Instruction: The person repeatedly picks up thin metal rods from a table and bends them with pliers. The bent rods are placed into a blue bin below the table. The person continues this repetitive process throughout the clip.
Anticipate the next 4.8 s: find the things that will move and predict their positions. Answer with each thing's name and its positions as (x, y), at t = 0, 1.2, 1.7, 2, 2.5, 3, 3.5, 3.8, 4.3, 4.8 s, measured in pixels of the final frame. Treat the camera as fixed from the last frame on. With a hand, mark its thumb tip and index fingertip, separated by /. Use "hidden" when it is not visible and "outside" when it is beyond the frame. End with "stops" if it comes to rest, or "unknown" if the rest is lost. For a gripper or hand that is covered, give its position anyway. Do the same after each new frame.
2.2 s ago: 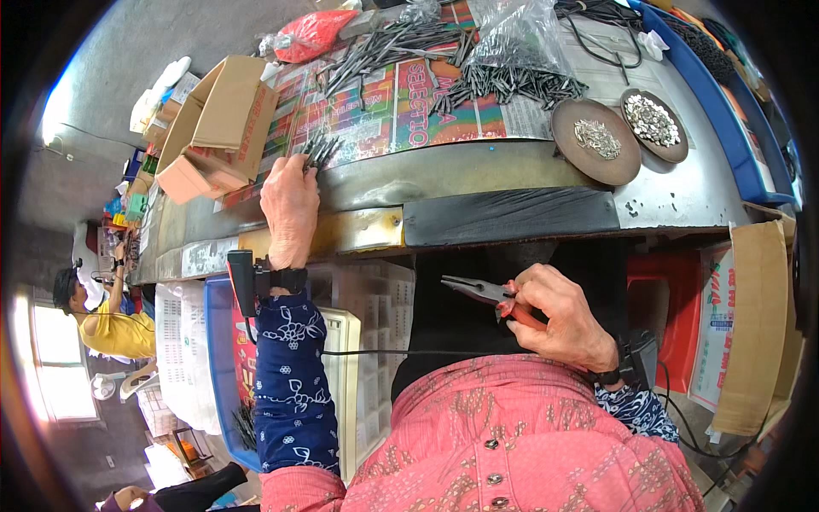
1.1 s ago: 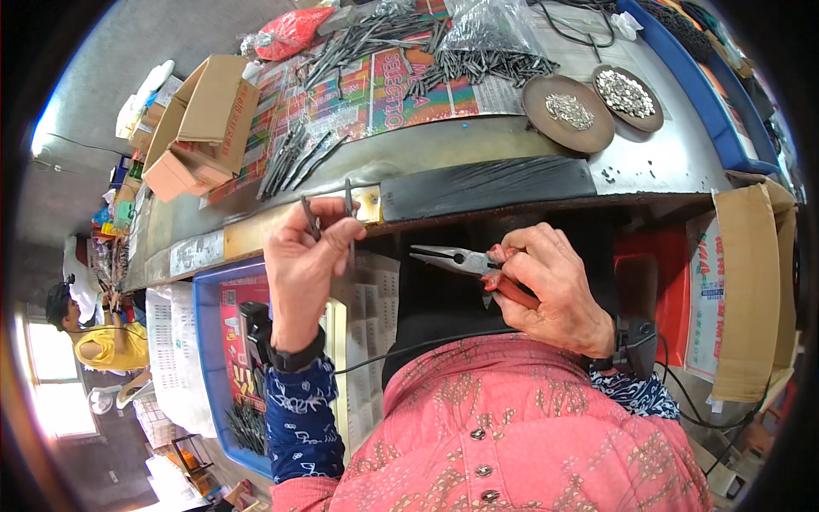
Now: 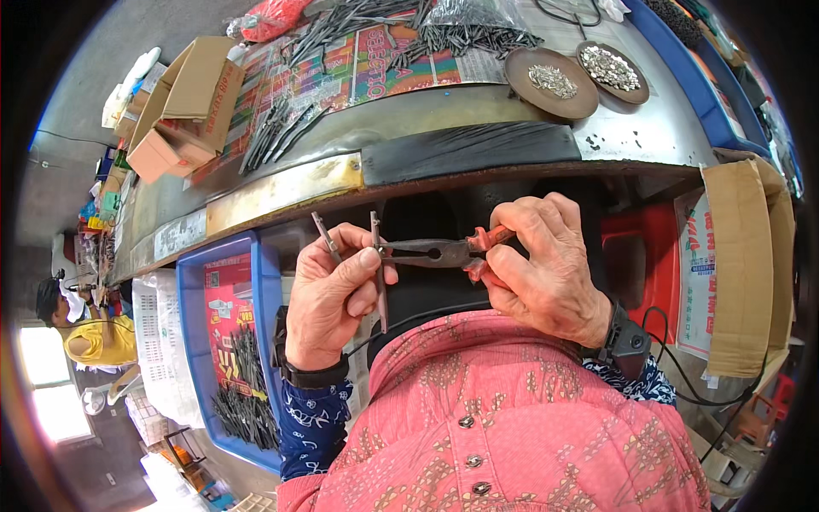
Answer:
red-handled needle-nose pliers: (461, 253) (460, 263) (451, 261) (465, 243) (460, 244) (464, 253) (471, 237) (463, 251) (464, 260) (464, 254)
bunch of thin dark metal rods: (351, 253) (353, 271) (355, 259) (294, 166) (306, 127) (306, 121) (340, 228) (342, 250) (349, 261) (341, 258)
left hand: (370, 251)/(370, 247) (382, 263)/(379, 254) (369, 248)/(372, 225) (310, 163)/(305, 162) (308, 130)/(305, 120) (304, 123)/(302, 115) (370, 213)/(375, 209) (365, 239)/(371, 236) (385, 255)/(379, 247) (364, 241)/(369, 238)
right hand: (487, 266)/(495, 261) (480, 279)/(484, 267) (478, 296)/(488, 275) (487, 274)/(499, 258) (480, 266)/(484, 254) (483, 273)/(485, 260) (488, 256)/(498, 247) (484, 267)/(492, 258) (482, 278)/(486, 268) (481, 271)/(484, 263)

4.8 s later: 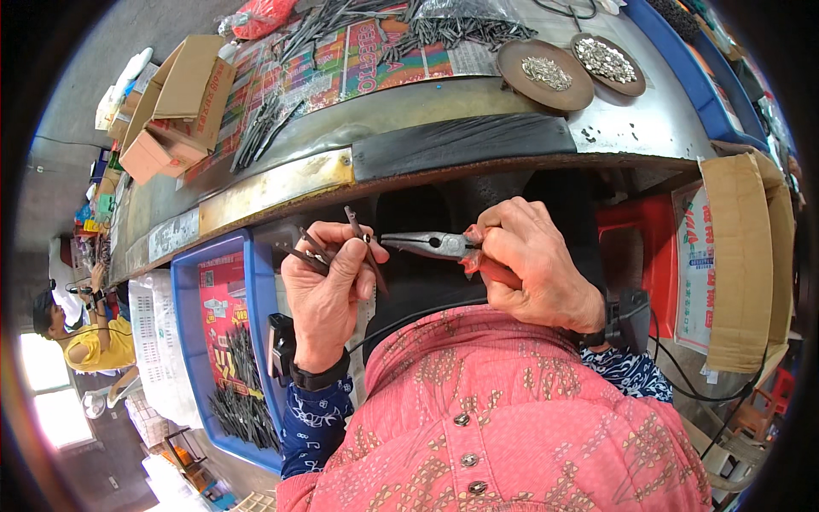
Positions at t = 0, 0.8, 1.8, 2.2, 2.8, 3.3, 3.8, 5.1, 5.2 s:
red-handled needle-nose pliers: (458, 248) (458, 272) (453, 242) (453, 243) (465, 226) (457, 244) (458, 264) (460, 271) (458, 279)
bunch of thin dark metal rods: (333, 255) (346, 280) (272, 127) (283, 118) (292, 173) (329, 242) (334, 271) (339, 280) (352, 298)
left hand: (356, 237)/(360, 234) (386, 266)/(379, 256) (282, 125)/(274, 123) (286, 123)/(272, 123) (325, 158)/(328, 161) (354, 229)/(363, 229) (379, 256)/(373, 246) (388, 267)/(379, 253) (385, 272)/(380, 260)
right hand: (476, 266)/(478, 258) (479, 297)/(477, 283) (471, 260)/(473, 248) (470, 261)/(472, 248) (483, 245)/(488, 232) (479, 262)/(485, 252) (480, 292)/(479, 273) (483, 289)/(481, 277) (489, 305)/(500, 288)

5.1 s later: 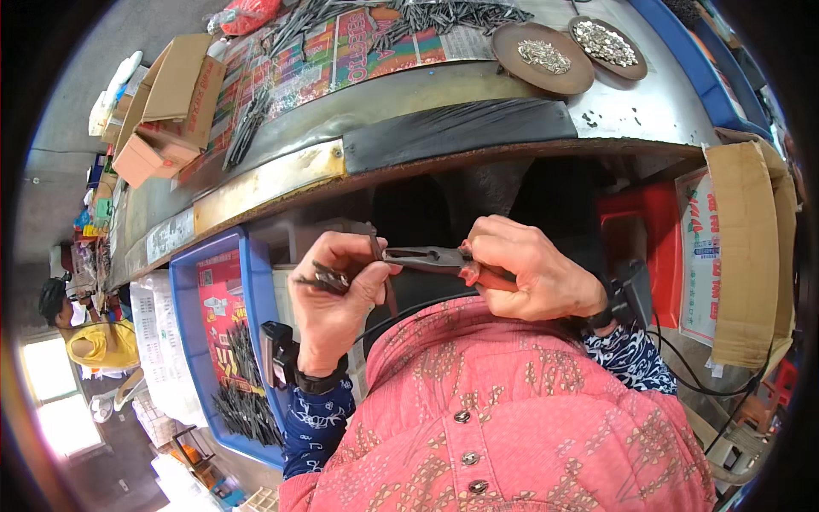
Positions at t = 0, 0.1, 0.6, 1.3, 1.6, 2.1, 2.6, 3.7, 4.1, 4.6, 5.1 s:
red-handled needle-nose pliers: (458, 262) (457, 271) (459, 235) (453, 237) (452, 237) (456, 231) (458, 223) (452, 254) (453, 244) (457, 269) (457, 237)
bunch of thin dark metal rods: (334, 276) (347, 294) (265, 189) (257, 122) (268, 125) (258, 127) (300, 214) (313, 276) (317, 253) (329, 288) (323, 231)
left hand: (383, 261)/(374, 246) (380, 266)/(375, 254) (283, 169)/(280, 168) (253, 133)/(247, 115) (277, 133)/(262, 123) (273, 123)/(255, 121) (345, 201)/(352, 194) (361, 242)/(353, 236) (354, 239)/(358, 235) (383, 264)/(372, 250) (322, 215)/(329, 192)
right hand: (482, 281)/(480, 268) (489, 297)/(500, 279) (484, 260)/(484, 246) (473, 257)/(473, 241) (472, 259)/(470, 240) (473, 252)/(477, 240) (479, 239)/(484, 225) (478, 284)/(473, 268) (470, 254)/(476, 247) (483, 292)/(479, 277) (479, 264)/(482, 249)

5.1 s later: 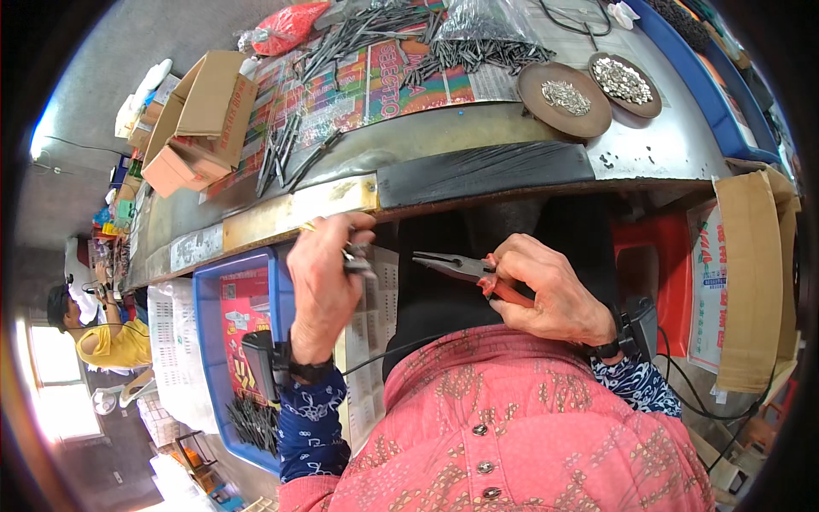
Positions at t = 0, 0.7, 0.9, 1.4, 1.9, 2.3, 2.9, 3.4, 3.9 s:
bunch of thin dark metal rods: (354, 260) (321, 150) (317, 148) (325, 248) (338, 280) (351, 286) (345, 277) (355, 287) (374, 294)
left hand: (354, 244)/(362, 223) (307, 165)/(310, 143) (304, 162)/(306, 140) (373, 229)/(372, 221) (375, 271)/(381, 265) (396, 284)/(393, 273) (380, 261)/(386, 260) (406, 286)/(400, 268) (390, 278)/(400, 254)
right hand: (499, 297)/(502, 283) (489, 288)/(488, 275) (492, 289)/(491, 275) (501, 274)/(502, 260) (495, 290)/(504, 286) (501, 296)/(504, 287) (493, 290)/(498, 280) (498, 295)/(501, 285) (491, 314)/(503, 295)

